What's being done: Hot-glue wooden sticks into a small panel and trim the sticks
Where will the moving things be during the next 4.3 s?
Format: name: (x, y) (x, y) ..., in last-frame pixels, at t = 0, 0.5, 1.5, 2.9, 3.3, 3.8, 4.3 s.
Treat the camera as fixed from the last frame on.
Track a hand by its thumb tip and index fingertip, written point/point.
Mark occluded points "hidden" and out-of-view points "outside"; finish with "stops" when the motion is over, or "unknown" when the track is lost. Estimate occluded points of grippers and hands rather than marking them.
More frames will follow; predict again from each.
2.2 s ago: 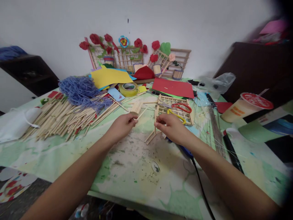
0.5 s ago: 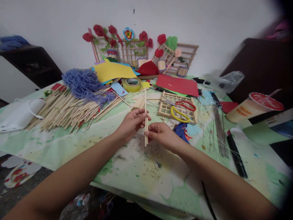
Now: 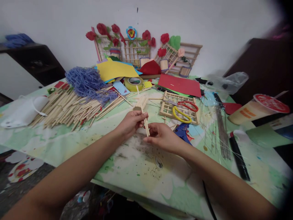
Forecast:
long wooden stick: (142, 111) (143, 110) (140, 101) (147, 107) (145, 107) (143, 101) (150, 101)
scissors with red and yellow handles: (181, 109) (181, 109) (182, 109) (179, 110) (185, 105) (175, 115) (171, 122)
left hand: (150, 114)/(148, 118) (151, 113)/(149, 119) (151, 113)/(149, 118) (155, 120)/(152, 125) (153, 117)/(151, 123) (151, 114)/(148, 121) (154, 120)/(152, 123)
right hand: (143, 138)/(148, 137) (145, 136)/(151, 139) (192, 103)/(191, 109) (181, 114)/(184, 108) (184, 108)/(189, 98) (168, 121)/(169, 107) (164, 134)/(161, 112)

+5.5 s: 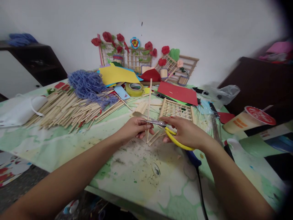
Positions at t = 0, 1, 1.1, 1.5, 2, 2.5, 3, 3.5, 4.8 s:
long wooden stick: (149, 110) (149, 110) (150, 110) (151, 110) (150, 110) (149, 110) (150, 106) (150, 105) (157, 106)
scissors with red and yellow handles: (169, 130) (171, 130) (171, 130) (171, 131) (170, 132) (168, 132) (166, 130) (165, 129) (163, 131)
left hand: (153, 126)/(154, 128) (153, 128)/(153, 129) (154, 129)/(153, 129) (154, 129)/(152, 131) (154, 129)/(152, 131) (153, 129)/(152, 130) (151, 121)/(150, 123) (150, 120)/(147, 122) (148, 119)/(145, 125)
right hand: (163, 139)/(160, 119) (164, 139)/(161, 120) (164, 140)/(161, 120) (163, 141)/(160, 121) (164, 140)/(159, 122) (162, 136)/(161, 128) (161, 132)/(160, 125) (159, 131)/(158, 124) (156, 133)/(157, 126)

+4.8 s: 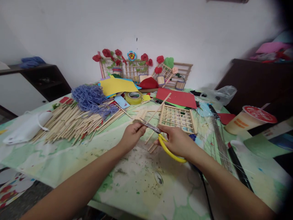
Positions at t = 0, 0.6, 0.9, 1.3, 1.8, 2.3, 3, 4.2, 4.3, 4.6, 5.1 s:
long wooden stick: (155, 113) (155, 112) (154, 112) (153, 112) (154, 112) (144, 109) (157, 124) (151, 127) (151, 129) (153, 137) (152, 138)
scissors with red and yellow handles: (163, 137) (161, 137) (162, 137) (161, 137) (161, 137) (170, 122) stops
left hand: (147, 127)/(144, 132) (147, 126)/(145, 135) (148, 126)/(146, 132) (147, 126)/(145, 137) (148, 126)/(146, 136) (141, 119)/(142, 124) (147, 131)/(148, 132) (148, 125)/(151, 125) stops
right hand: (156, 140)/(157, 133) (154, 141)/(154, 128) (155, 141)/(155, 131) (154, 142)/(154, 126) (156, 142)/(155, 128) (167, 124)/(169, 116) (159, 122)/(163, 121) (155, 130)/(156, 136) (152, 130)/(154, 138) (148, 132)/(148, 141) (147, 133)/(147, 142)

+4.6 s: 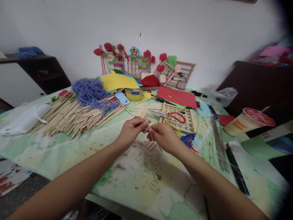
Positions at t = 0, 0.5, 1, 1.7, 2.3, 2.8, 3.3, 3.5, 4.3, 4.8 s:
long wooden stick: (153, 134) (153, 136) (151, 135) (151, 129) (157, 140) (143, 125) (144, 126) (143, 125) (144, 127) (145, 128)
left hand: (149, 123)/(151, 123) (149, 122)/(150, 122) (149, 123)/(150, 122) (144, 119)/(145, 112) (150, 134)/(161, 129) (147, 126)/(148, 122) (148, 127)/(148, 123) (147, 126)/(147, 122) (147, 126)/(148, 123) (149, 128)/(149, 124)
right hand: (149, 129)/(149, 138) (148, 130)/(147, 139) (147, 130)/(146, 139) (150, 129)/(148, 135) (152, 136)/(150, 141) (148, 130)/(153, 130) (148, 139)/(153, 129) (149, 139)/(153, 129) (174, 121)/(172, 118) (168, 121)/(174, 112)

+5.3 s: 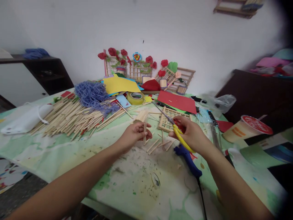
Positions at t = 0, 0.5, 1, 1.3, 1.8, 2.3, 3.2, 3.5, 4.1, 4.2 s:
long wooden stick: (145, 131) (146, 129) (148, 128) (149, 129) (149, 130) (140, 122) (147, 124) stops
scissors with red and yellow handles: (176, 129) (171, 139) (169, 138) (170, 139) (170, 141) (168, 137) (162, 141) (162, 141) (164, 141) (164, 141)
left hand: (151, 133)/(150, 127) (151, 134)/(151, 134) (151, 135)/(153, 136) (152, 137)/(154, 137) (152, 139)/(153, 139) (145, 123)/(146, 124) (145, 127)/(144, 135) (145, 129)/(144, 136) (149, 127)/(144, 136) (149, 127)/(147, 134)
right hand: (169, 133)/(172, 122) (162, 144)/(168, 133) (161, 145)/(161, 124) (162, 148)/(161, 125) (162, 146)/(159, 129) (159, 138)/(160, 127) (153, 146)/(156, 129) (153, 146)/(155, 130) (155, 144)/(158, 128) (156, 144)/(158, 128)

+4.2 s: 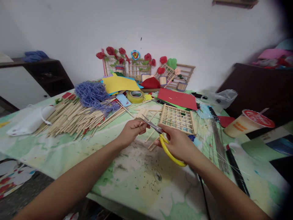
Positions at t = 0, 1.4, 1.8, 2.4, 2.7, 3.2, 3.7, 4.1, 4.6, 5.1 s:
long wooden stick: (148, 122) (146, 124) (146, 123) (148, 123) (149, 124) (149, 124) (150, 123) (146, 122) (153, 132) (153, 135)
scissors with red and yellow handles: (164, 137) (165, 137) (166, 137) (164, 137) (163, 137) (163, 138) (165, 136) (179, 118) stops
left hand: (149, 124)/(147, 131) (147, 124)/(148, 131) (149, 125)/(149, 128) (149, 126)/(141, 135) (151, 127)/(143, 135) (151, 128)/(143, 136) (150, 125)/(149, 128) (148, 122)/(148, 127) (151, 133)/(152, 136) (149, 138)/(151, 140)
right hand: (156, 141)/(158, 125) (156, 141)/(157, 125) (156, 141)/(158, 128) (156, 141)/(158, 123) (155, 142)/(159, 123) (155, 142)/(157, 124) (159, 143)/(160, 124) (176, 119)/(176, 111) (160, 125)/(159, 121) (157, 135)/(159, 139)

